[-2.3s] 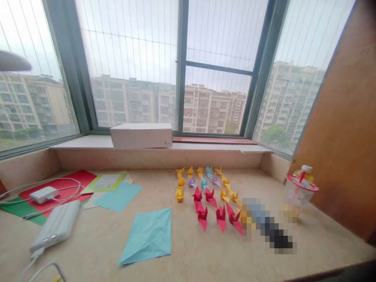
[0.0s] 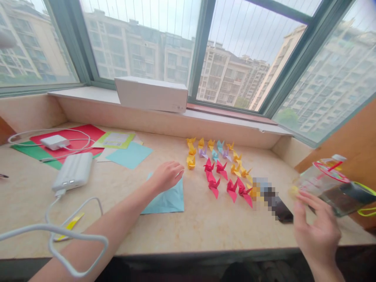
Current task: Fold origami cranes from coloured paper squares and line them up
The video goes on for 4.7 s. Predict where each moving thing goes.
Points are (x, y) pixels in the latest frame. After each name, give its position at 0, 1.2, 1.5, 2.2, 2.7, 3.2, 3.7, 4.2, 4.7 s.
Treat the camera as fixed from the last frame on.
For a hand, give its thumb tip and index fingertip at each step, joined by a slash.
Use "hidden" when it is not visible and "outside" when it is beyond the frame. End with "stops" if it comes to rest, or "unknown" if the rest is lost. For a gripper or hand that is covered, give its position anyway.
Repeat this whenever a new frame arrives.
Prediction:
light blue origami paper crane: (214, 156) (190, 159) (190, 169) (184, 165) (190, 169) (190, 172) (187, 173) (186, 174) (188, 166)
left hand: (182, 173)/(182, 176) (187, 172)/(186, 161) (189, 173)/(187, 170) (178, 160)/(179, 163) (187, 172)/(190, 167) (187, 169)/(188, 164) (184, 166)/(182, 165) (183, 167)/(185, 165) (195, 182)/(191, 182)

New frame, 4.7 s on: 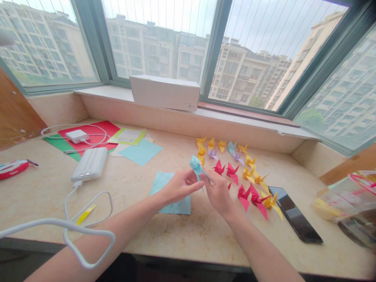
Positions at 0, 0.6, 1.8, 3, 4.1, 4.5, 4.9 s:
left hand: (204, 184)/(199, 184) (199, 172)/(198, 175) (189, 168)/(192, 169) (200, 175)/(198, 181) (200, 179)/(202, 171) (195, 171)/(198, 170) (191, 170)/(194, 165)
right hand: (202, 175)/(196, 169) (211, 168)/(206, 175) (213, 165)/(213, 166) (211, 167)/(210, 168) (201, 181)/(195, 175) (205, 181)/(200, 187) (199, 175)/(197, 176)

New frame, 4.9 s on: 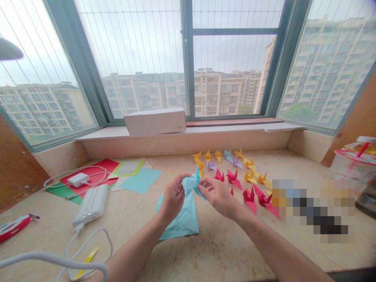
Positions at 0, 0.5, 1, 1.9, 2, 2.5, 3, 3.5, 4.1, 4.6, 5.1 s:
light blue origami paper crane: (192, 184) (196, 182) (196, 186) (199, 184) (199, 184) (198, 183) (202, 177) (198, 189) (193, 187) (198, 185) (198, 186)
left hand: (190, 184)/(192, 179) (191, 185)/(193, 183) (191, 186)/(190, 181) (194, 184)/(193, 183) (194, 184)/(193, 183) (193, 183)/(191, 181) (197, 186)/(195, 184) (200, 186)/(192, 173) (195, 184)/(189, 177) (196, 186)/(190, 172) (192, 183)/(183, 166)
right hand: (198, 187)/(197, 189) (204, 179)/(201, 176) (195, 194)/(198, 172) (197, 186)/(197, 177) (197, 187)/(196, 177) (197, 195)/(192, 177) (205, 177)/(204, 176) (203, 188)/(197, 184) (198, 186)/(193, 183) (207, 181)/(201, 173) (207, 183)/(200, 182)

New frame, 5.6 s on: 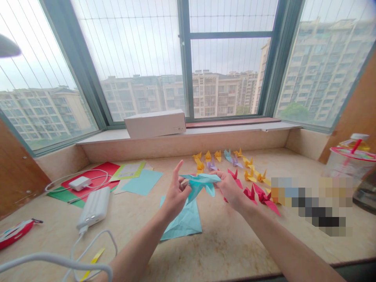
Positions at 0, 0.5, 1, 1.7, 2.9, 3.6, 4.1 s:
left hand: (194, 183)/(181, 163) (192, 182)/(180, 167) (191, 177)/(188, 174) (192, 179)/(191, 183) (188, 176)/(186, 182) (180, 174)/(179, 179) (198, 184)/(198, 184)
right hand: (210, 182)/(205, 181) (200, 191)/(198, 186) (206, 179)/(202, 179) (209, 179)/(204, 179) (210, 176)/(209, 177) (206, 179)/(203, 180) (212, 175)/(210, 178)

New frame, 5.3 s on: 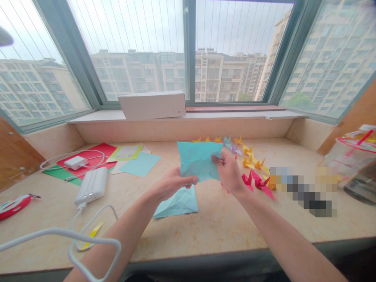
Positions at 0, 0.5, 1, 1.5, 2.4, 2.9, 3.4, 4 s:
light blue origami paper crane: (200, 161) (200, 161) (196, 161) (172, 194) (176, 189) (173, 188) (185, 191) (185, 191)
light blue origami paper crane: (227, 143) (227, 143) (227, 143) (227, 143) hidden hidden (218, 128) (192, 163)
left hand: (199, 180)/(195, 181) (194, 169)/(196, 176) (186, 159)/(183, 177) (161, 194)/(162, 186) (189, 196)/(192, 181) (189, 200)/(193, 185) (184, 189)/(189, 179) (192, 162)/(192, 162)
right hand: (213, 156)/(211, 158) (212, 156)/(211, 165) (211, 155)/(206, 169) (183, 184)/(188, 194) (223, 134)/(218, 134) unknown

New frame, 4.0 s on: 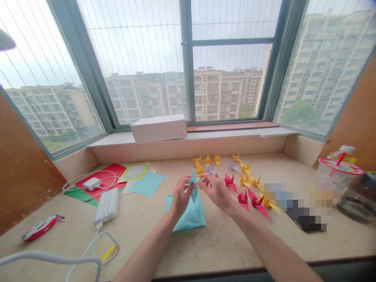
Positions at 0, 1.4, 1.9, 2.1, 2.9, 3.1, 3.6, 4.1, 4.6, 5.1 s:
light blue origami paper crane: (194, 184) (197, 186) (199, 186) (198, 185) (194, 188) (193, 189) (199, 182) (202, 181) (198, 182) (193, 183)
left hand: (194, 183)/(194, 183) (196, 187)/(192, 186) (196, 187)/(196, 189) (195, 185)/(194, 190) (193, 184)/(193, 188) (191, 183)/(190, 190) (198, 190)/(197, 186) (199, 190)/(196, 191) (195, 188)/(195, 187) (198, 192)/(194, 184)
right hand: (200, 182)/(198, 177) (203, 188)/(202, 184) (203, 188)/(202, 195) (203, 188)/(202, 195) (201, 194)/(196, 189) (202, 195)/(195, 189) (204, 192)/(200, 187) (209, 184)/(209, 186) (202, 198)/(195, 195) (203, 196)/(196, 186)

